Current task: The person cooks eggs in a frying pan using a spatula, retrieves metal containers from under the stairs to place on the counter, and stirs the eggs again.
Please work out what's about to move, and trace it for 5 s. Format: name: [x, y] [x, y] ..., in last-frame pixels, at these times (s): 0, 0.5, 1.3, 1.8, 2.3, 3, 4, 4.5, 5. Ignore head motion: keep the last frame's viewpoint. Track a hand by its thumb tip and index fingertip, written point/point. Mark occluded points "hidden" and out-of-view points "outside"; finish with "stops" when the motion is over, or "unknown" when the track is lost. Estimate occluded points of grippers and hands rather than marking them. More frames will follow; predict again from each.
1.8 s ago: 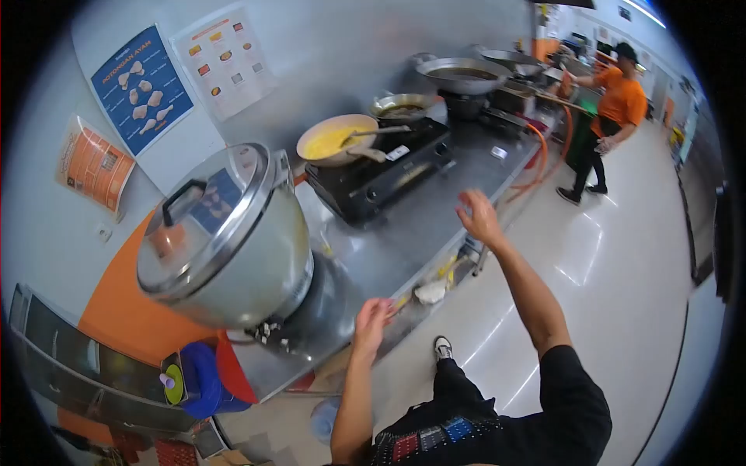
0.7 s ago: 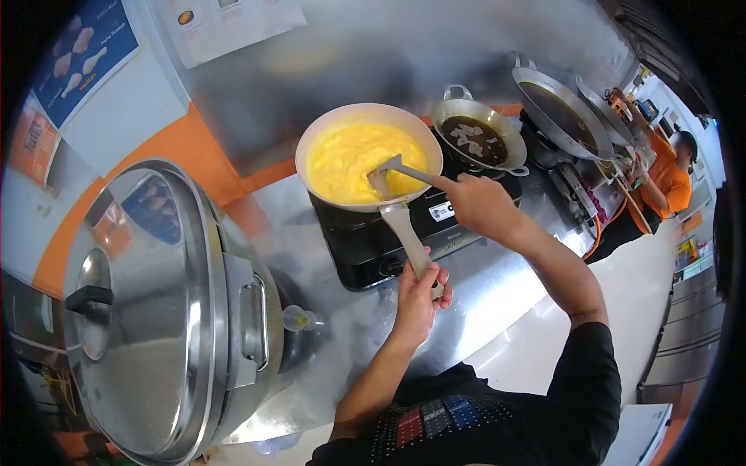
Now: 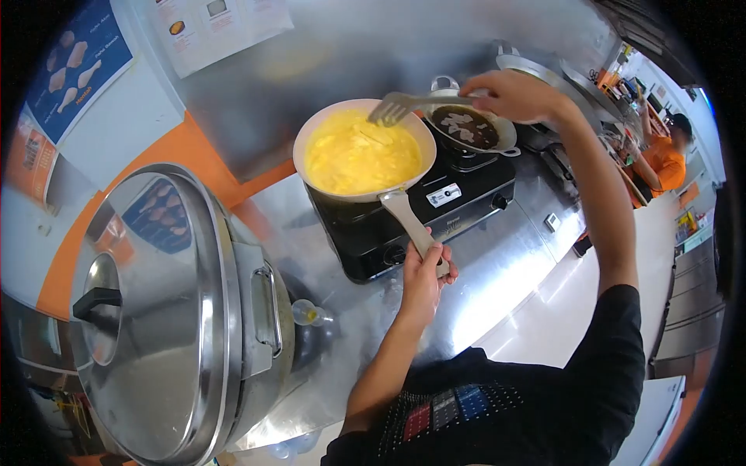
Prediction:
beige frying pan with eggs: [364, 151] [363, 151] [354, 154] [356, 154] [358, 161] [346, 155] [371, 148] [397, 120] [395, 124]
grey slotted spatula: [420, 101] [392, 166] [412, 165] [348, 160] [366, 118] [372, 153] [426, 139] [387, 107] [452, 135]
right hand: [477, 104]/[462, 92] [432, 190]/[419, 172] [474, 154]/[461, 148] [388, 170]/[384, 167] [399, 123]/[397, 116] [416, 167]/[400, 156] [455, 149]/[458, 149] [424, 101]/[407, 99] [496, 138]/[482, 136]

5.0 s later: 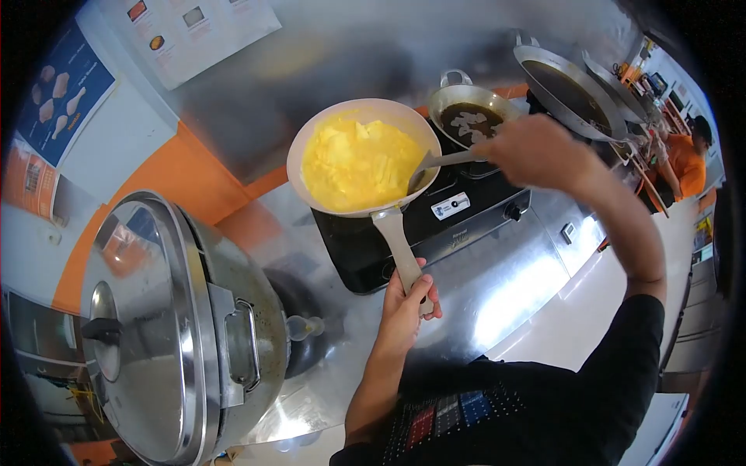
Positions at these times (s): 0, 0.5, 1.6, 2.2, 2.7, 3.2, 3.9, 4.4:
beige frying pan with eggs: [364, 157] [368, 157] [359, 167] [353, 169] [353, 171] [354, 173] [355, 170] [356, 160]
grey slotted spatula: [444, 160] [394, 120] [413, 131] [363, 149] [399, 193] [338, 152] [426, 182] [367, 116]
right hand: [503, 156]/[486, 153] [441, 123]/[428, 115] [471, 127]/[463, 123] [399, 171]/[389, 155] [466, 181]/[452, 175] [363, 169]/[363, 163] [467, 184]/[470, 183] [412, 106]/[394, 105]

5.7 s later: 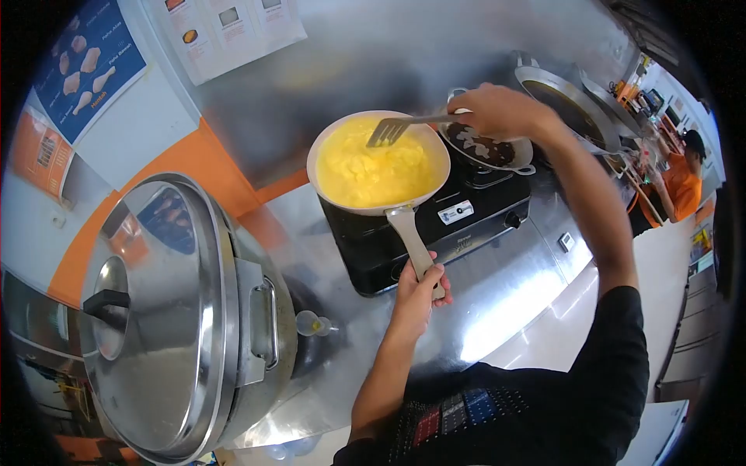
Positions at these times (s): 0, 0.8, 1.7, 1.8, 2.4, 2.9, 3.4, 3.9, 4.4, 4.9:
grey slotted spatula: [414, 121] [401, 135] [366, 141] [377, 137] [406, 173] [421, 137] [387, 167] [424, 180] [361, 155] [413, 163]
right hand: [467, 124]/[458, 118] [438, 135]/[430, 131] [390, 162]/[389, 159] [402, 147]/[403, 145] [446, 194]/[427, 178] [472, 135]/[464, 126] [425, 191]/[411, 174] [480, 167]/[470, 163] [393, 176]/[389, 168] [448, 150]/[444, 144]

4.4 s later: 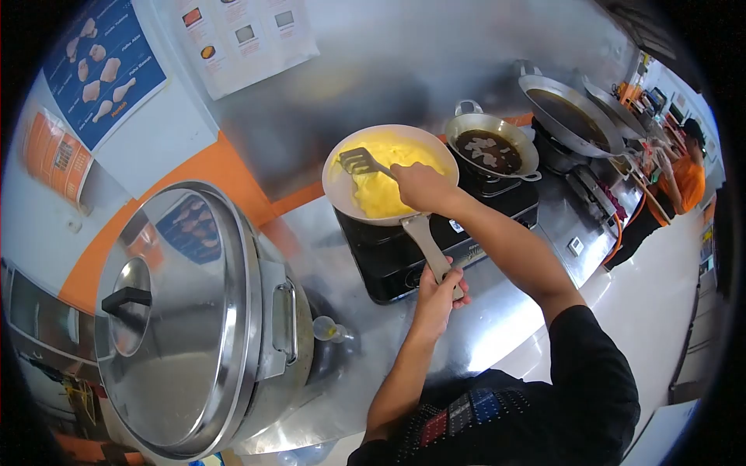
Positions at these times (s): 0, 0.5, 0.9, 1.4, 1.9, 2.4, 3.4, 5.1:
beige frying pan with eggs: [389, 175] [392, 176] [396, 172] [399, 166] [406, 165] [423, 166] hidden hidden
grey slotted spatula: [375, 167] [425, 171] [438, 153] [388, 141] [453, 144] [433, 174] hidden hidden
left hand: [460, 269]/[451, 261] [461, 267]/[453, 260] [459, 267]/[451, 261] [456, 271]/[447, 268] [453, 265]/[447, 258] [455, 268]/[457, 264] outside unknown
right hand: [406, 186]/[402, 178] [456, 157]/[453, 152] [460, 161]/[461, 159] [421, 128]/[406, 128] [508, 137]/[494, 132] [478, 197]/[464, 176] [410, 407]/[410, 402] unknown

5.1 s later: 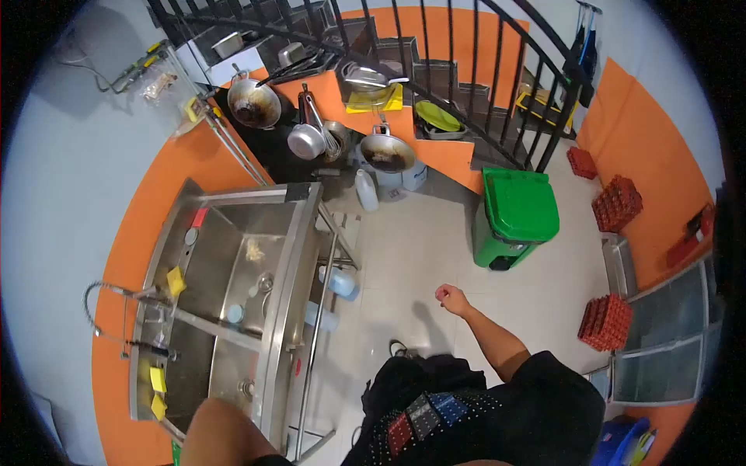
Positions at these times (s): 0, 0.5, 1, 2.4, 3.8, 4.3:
shallow steel tray: hidden [313, 67] [313, 67] [295, 71] [289, 69] [289, 65]
steel trays holding utensils: [305, 61] [305, 61] [307, 51] [294, 55] [288, 50] [295, 49]

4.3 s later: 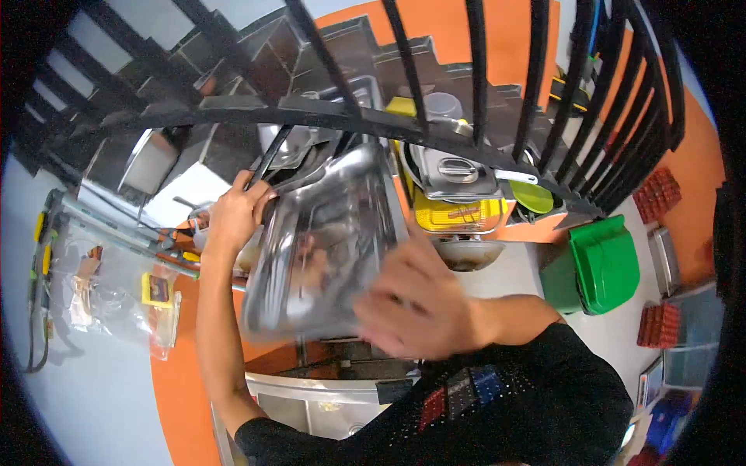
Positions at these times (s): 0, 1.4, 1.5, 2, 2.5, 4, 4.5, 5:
shallow steel tray: [326, 245] [528, 290] [525, 288] [521, 290] [501, 282] [529, 289] [547, 304] [604, 362]
steel trays holding utensils: [301, 151] [348, 135] [342, 148] stops
rectangular wire basket: [458, 210] [458, 210] [458, 210] [458, 210] [470, 209] [489, 250] [516, 232] [625, 276]
stack of pans with square steel lid: [452, 167] [452, 167] [452, 167] [452, 167] [455, 157] [477, 203] [468, 252] [474, 208]
left hand: [271, 195]/[264, 193] [339, 140]/[333, 137] [385, 144]/[369, 140] [477, 199]/[462, 187] [462, 184]/[454, 178] [464, 249]/[465, 235] [456, 323]/[446, 296] [464, 255]/[463, 242]
right hand: [368, 324]/[375, 309] [561, 308]/[568, 296] [559, 307]/[567, 293] [506, 239]/[515, 247] [496, 217]/[500, 222] [524, 234]/[526, 242] [549, 259]/[551, 263] [638, 325]/[633, 336]

